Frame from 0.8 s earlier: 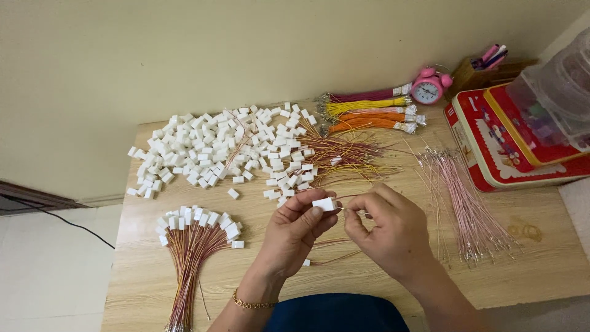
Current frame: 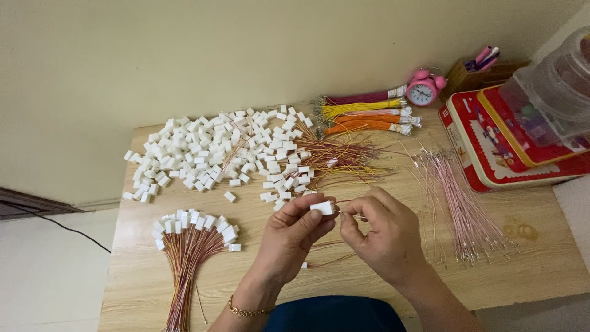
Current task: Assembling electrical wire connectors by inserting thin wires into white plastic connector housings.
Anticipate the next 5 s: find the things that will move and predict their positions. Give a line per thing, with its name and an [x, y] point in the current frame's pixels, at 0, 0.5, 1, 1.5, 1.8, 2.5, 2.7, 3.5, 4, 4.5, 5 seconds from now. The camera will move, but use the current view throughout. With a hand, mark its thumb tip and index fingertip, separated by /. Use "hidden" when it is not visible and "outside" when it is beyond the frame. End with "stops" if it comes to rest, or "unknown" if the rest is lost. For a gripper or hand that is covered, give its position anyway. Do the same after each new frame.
white connector housing with wires: [322, 208] [323, 211] [326, 214] [323, 214] [310, 223] [295, 257] stops
thin pink wire: [354, 216] [353, 217] [353, 221] [350, 223] [342, 227] [341, 238] [341, 238] [341, 238] hidden hidden hidden
white connector housing with wires: hidden hidden hidden hidden hidden hidden hidden [299, 186] [306, 197] [310, 198] [312, 202]
left hand: [315, 214]/[321, 198] [316, 215]/[322, 198] [319, 217]/[325, 200] [317, 219]/[323, 203] [307, 227]/[313, 220] [275, 229]/[274, 219] [281, 214]/[279, 202] [287, 182]/[304, 178] [289, 196]/[309, 187] [300, 202]/[308, 186] [305, 207]/[310, 190]
right hand: [348, 218]/[351, 214] [344, 216]/[349, 216] [344, 220]/[347, 220] [338, 227]/[342, 226] [356, 231]/[363, 240] [428, 183]/[432, 189] [460, 171]/[463, 169] [350, 201]/[347, 200] [340, 205]/[340, 197] [345, 205]/[345, 201] [348, 204]/[348, 205]

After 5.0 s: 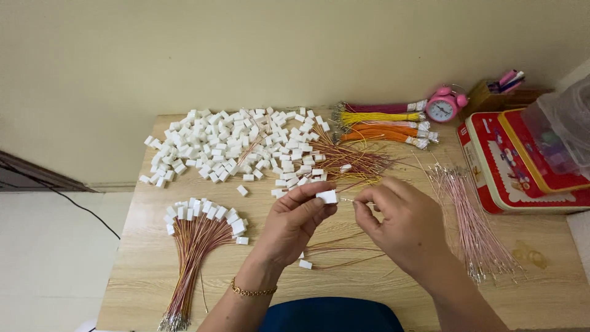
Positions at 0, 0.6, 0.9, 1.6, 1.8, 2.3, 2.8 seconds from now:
white connector housing with wires: [326, 197] [330, 199] [332, 201] [334, 207] [329, 219] [292, 256] [293, 251]
thin pink wire: [363, 204] [365, 206] [366, 209] [366, 216] [357, 224] [349, 246] [343, 249]
left hand: [319, 201]/[326, 186] [322, 203]/[329, 187] [324, 204]/[330, 189] [326, 211]/[333, 194] [324, 224]/[328, 210] [286, 252]/[292, 248] [321, 197]/[320, 186]
right hand: [362, 202]/[363, 204] [362, 202]/[363, 206] [364, 203]/[364, 209] [352, 214]/[357, 218] [352, 226]/[355, 226] [382, 245]/[380, 241] [357, 238]/[359, 234]

